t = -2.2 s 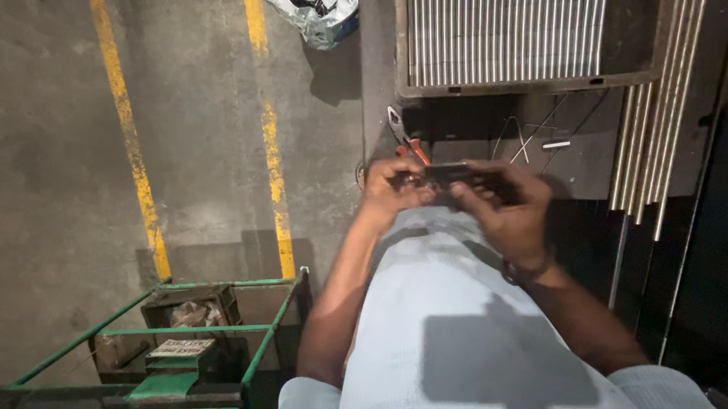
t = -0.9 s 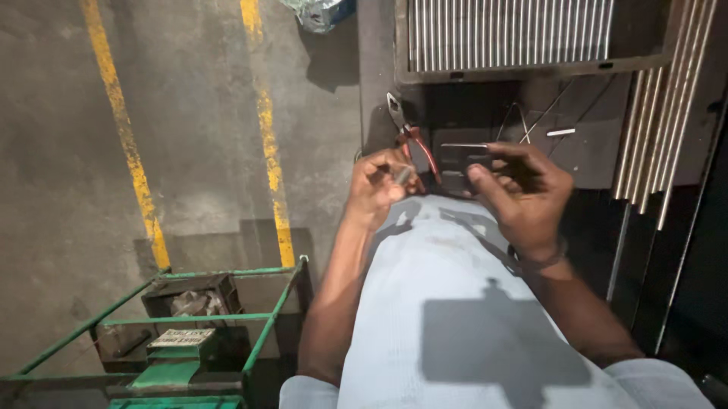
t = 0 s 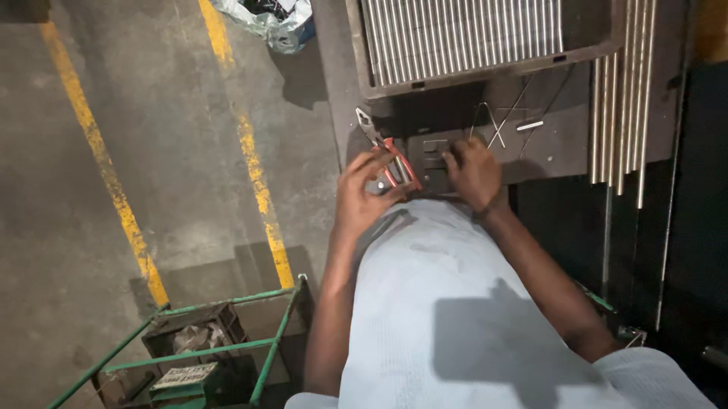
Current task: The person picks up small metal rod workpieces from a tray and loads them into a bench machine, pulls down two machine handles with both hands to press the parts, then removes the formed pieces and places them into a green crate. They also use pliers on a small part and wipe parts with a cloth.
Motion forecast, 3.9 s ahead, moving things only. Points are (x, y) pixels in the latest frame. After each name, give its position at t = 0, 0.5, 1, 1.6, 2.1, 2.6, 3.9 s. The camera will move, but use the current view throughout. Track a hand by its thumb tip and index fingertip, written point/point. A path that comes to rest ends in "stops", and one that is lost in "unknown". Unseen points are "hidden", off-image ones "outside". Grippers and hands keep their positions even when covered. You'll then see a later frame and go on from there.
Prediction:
short steel tube: (392, 173) (407, 80) (381, 42) (384, 47) (382, 40) hidden hidden
left hand: (410, 189)/(396, 153) (385, 171)/(350, 135) (312, 229)/(314, 230) (331, 239)/(334, 240) (332, 239)/(314, 243) (340, 255)/(330, 257) outside/(611, 408)
right hand: (445, 154)/(451, 146) (404, 75)/(403, 61) (368, 33)/(374, 17) (378, 35)/(380, 28) (376, 30)/(377, 21) (449, 16)/(446, 14) outside

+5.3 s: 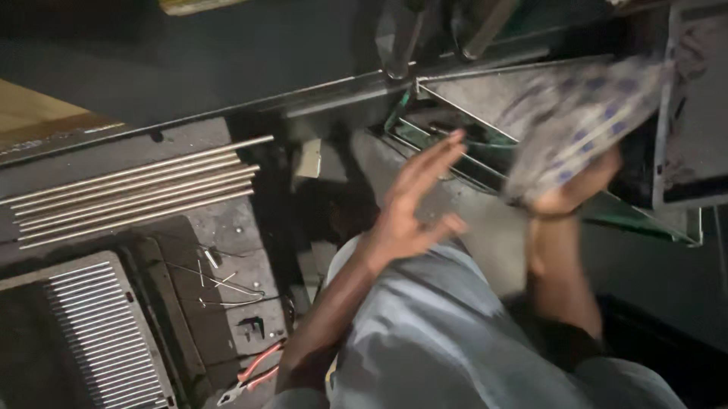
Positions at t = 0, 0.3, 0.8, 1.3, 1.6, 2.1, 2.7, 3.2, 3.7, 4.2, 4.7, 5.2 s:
blue checkered cloth: (580, 123) (437, 185) (406, 179) (387, 194) (370, 166) (430, 171) (421, 183) (398, 169) (338, 168) (455, 209) (451, 191) (511, 125)
left hand: (456, 224)/(455, 154) (487, 204)/(471, 142) (388, 125)/(399, 134) (351, 128)/(377, 143) (305, 131)/(348, 97) (435, 186)/(397, 113) (443, 162)/(447, 156) (388, 125)/(399, 150) (324, 132)/(341, 97) (451, 175)/(442, 183) (438, 168)/(426, 178) (460, 155)/(455, 124)
right hand: (594, 136)/(571, 107) (441, 170)/(432, 150) (378, 192)/(380, 176) (385, 192)/(386, 186) (420, 175)/(423, 142) (456, 175)/(452, 178) (424, 180)/(419, 156) (382, 202)/(399, 160) (402, 198)/(398, 176) (432, 218)/(432, 186) (439, 199)/(436, 185) (517, 130)/(528, 112)

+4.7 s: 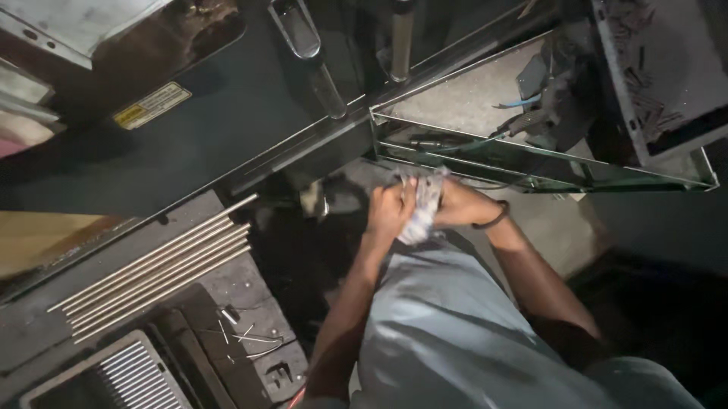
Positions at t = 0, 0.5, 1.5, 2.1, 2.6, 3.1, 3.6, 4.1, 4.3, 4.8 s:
blue checkered cloth: (422, 204) (459, 131) (533, 86) stops
dark sliding door with instruction sheet: (148, 91) (148, 91) outside outside outside outside outside outside outside outside
plain dark sliding door with handle: (421, 36) (421, 36) outside outside outside outside outside outside outside outside
left hand: (412, 184)/(406, 196) (426, 169)/(414, 142) (365, 65)/(349, 66) (376, 72)/(362, 71) (381, 70)/(366, 65) (380, 65)/(364, 61) (377, 60)/(366, 72) (376, 62)/(365, 71) (373, 61)/(362, 68) (281, 141)/(274, 137)
right hand: (419, 214)/(411, 202) (478, 129)/(483, 110) (388, 10)/(398, 32) (399, 20)/(409, 33) (407, 27)/(412, 41) (405, 24)/(412, 38) (405, 22)/(410, 36) (404, 22)/(411, 33) (405, 23)/(411, 32) (400, 103)/(423, 105)

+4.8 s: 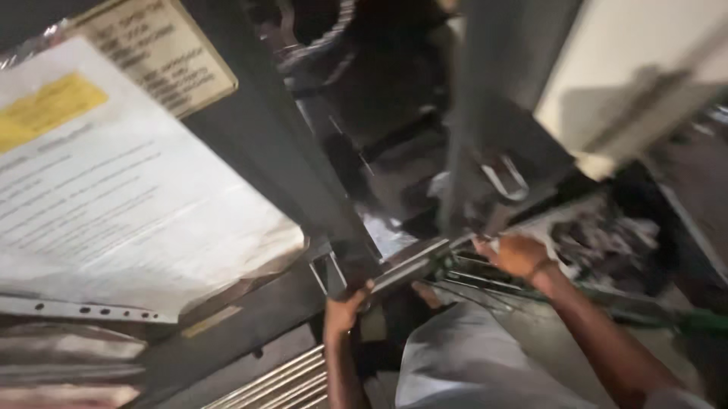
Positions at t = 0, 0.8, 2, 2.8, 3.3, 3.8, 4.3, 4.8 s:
dark sliding door with instruction sheet: (154, 204) outside hidden (78, 340) (76, 361) (52, 378) (41, 379) (46, 372)
plain dark sliding door with handle: (500, 125) hidden (479, 160) stops
hollow machined steel tube: hidden hidden (383, 275) (147, 395) outside (156, 405) (160, 400) (163, 399)
left hand: (366, 287)/(360, 283) (267, 332)/(220, 383) (389, 267)/(388, 260) (142, 403)/(138, 396) outside outside/(150, 396) (154, 405)/(157, 388) (159, 403)/(160, 386)
right hand: (475, 252)/(495, 253) (280, 81)/(270, 74) outside (499, 234)/(519, 244) (417, 269)/(402, 256) (337, 303)/(322, 299) (256, 184)/(252, 173) (229, 160)/(222, 157)

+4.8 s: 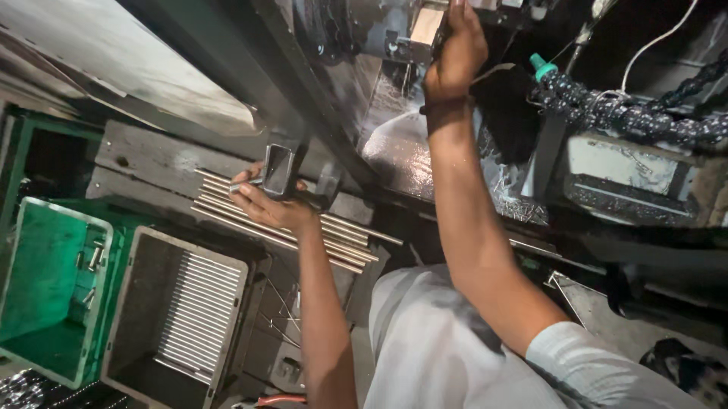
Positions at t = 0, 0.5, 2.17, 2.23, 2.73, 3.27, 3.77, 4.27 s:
dark sliding door with instruction sheet: (171, 80) (173, 79) (164, 74) (163, 74) (184, 93) (240, 78) (452, 51) (486, 62)
hollow machined steel tube: (245, 184) (247, 185) (245, 182) (244, 182) (248, 186) (317, 186) (498, 206) (533, 203)
left hand: (240, 186)/(247, 171) (241, 185)/(251, 171) (242, 184)/(254, 171) (242, 185)/(254, 172) (244, 188)/(252, 174) (326, 185)/(334, 181) (499, 208)/(517, 210) (535, 208)/(551, 194)

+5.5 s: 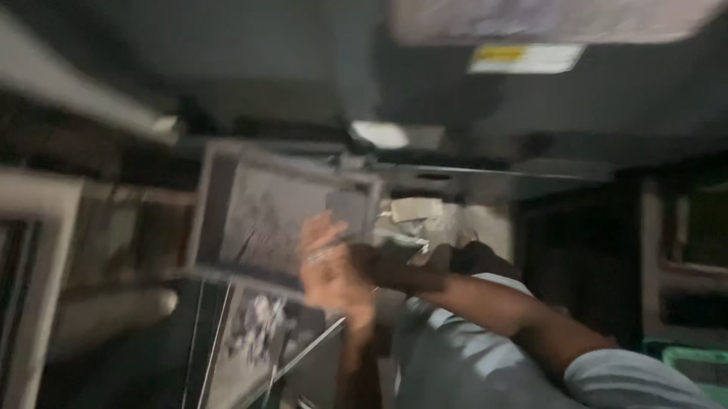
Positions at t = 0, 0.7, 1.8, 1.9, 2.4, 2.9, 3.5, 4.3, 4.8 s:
hollow machined steel tube: (324, 254) outside (390, 21) (381, 35) (395, 30) (375, 75) (460, 65) outside outside
grey sliding door with wet window: (512, 57) (512, 57) outside outside outside outside outside outside outside
left hand: (309, 255)/(311, 244) outside outside/(379, 3) outside/(369, 16) outside/(380, 15) (387, 49)/(365, 61) (475, 51)/(453, 54) outside outside
right hand: (346, 272)/(343, 267) (530, 188)/(524, 183) outside outside outside outside outside outside outside

